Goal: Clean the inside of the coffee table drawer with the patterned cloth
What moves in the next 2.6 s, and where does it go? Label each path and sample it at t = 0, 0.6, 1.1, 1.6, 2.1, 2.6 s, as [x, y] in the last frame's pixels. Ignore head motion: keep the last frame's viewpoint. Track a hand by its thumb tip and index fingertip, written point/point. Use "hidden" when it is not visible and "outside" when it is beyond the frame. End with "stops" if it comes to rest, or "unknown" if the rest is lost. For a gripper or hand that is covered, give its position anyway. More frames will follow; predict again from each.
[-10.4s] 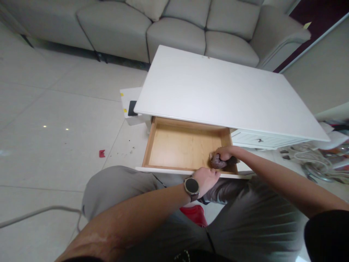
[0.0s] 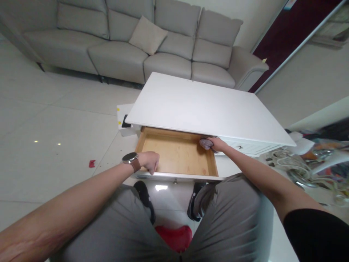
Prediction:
patterned cloth: [207, 144] [209, 153] [209, 159] [206, 146] [207, 156] [210, 163]
left hand: [150, 174]/[153, 173] [153, 172]/[155, 171] [153, 169]/[155, 168] stops
right hand: [210, 146]/[205, 141] [209, 157]/[205, 152] [208, 161]/[206, 157] [207, 145]/[203, 144] [209, 159]/[207, 157] [207, 162]/[206, 160]

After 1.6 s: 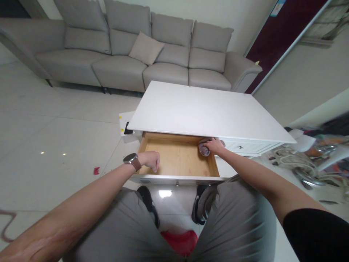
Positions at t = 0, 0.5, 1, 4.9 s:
patterned cloth: [206, 148] [208, 158] [211, 164] [199, 144]
left hand: [155, 172]/[156, 171] [152, 172]/[154, 171] [154, 170]/[156, 170] [203, 148]/[208, 141]
right hand: [208, 147]/[203, 145] [210, 160]/[208, 158] [209, 164]/[207, 162] unknown

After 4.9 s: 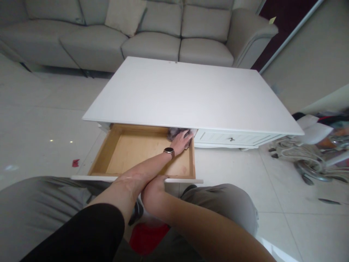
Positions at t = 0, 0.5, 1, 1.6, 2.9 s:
patterned cloth: [181, 136] [178, 133] [131, 131] [141, 144] [131, 141]
left hand: [184, 140]/[191, 133] [182, 135]/[186, 127] [130, 129]/[130, 125] [140, 155]/[142, 134] [131, 150]/[130, 139]

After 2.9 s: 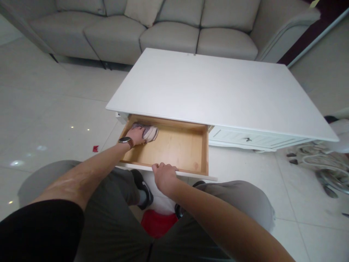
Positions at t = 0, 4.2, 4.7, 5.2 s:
patterned cloth: [146, 133] [168, 155] [190, 157] [183, 137]
left hand: [145, 141]/[145, 131] [165, 158]/[170, 154] [197, 159]/[197, 161] [187, 147]/[192, 136]

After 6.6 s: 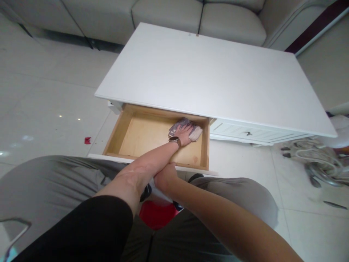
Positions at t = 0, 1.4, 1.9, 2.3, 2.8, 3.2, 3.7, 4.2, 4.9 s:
patterned cloth: [185, 131] [130, 118] [116, 133] [108, 144] [154, 155] [204, 166] [126, 148] [204, 166] [197, 128]
left hand: [193, 140]/[195, 128] [136, 122]/[140, 115] [124, 147]/[122, 147] [110, 145]/[117, 140] [157, 160]/[155, 156] [206, 172]/[201, 167] [132, 154]/[126, 150] [204, 170]/[205, 165] [198, 123]/[198, 116]

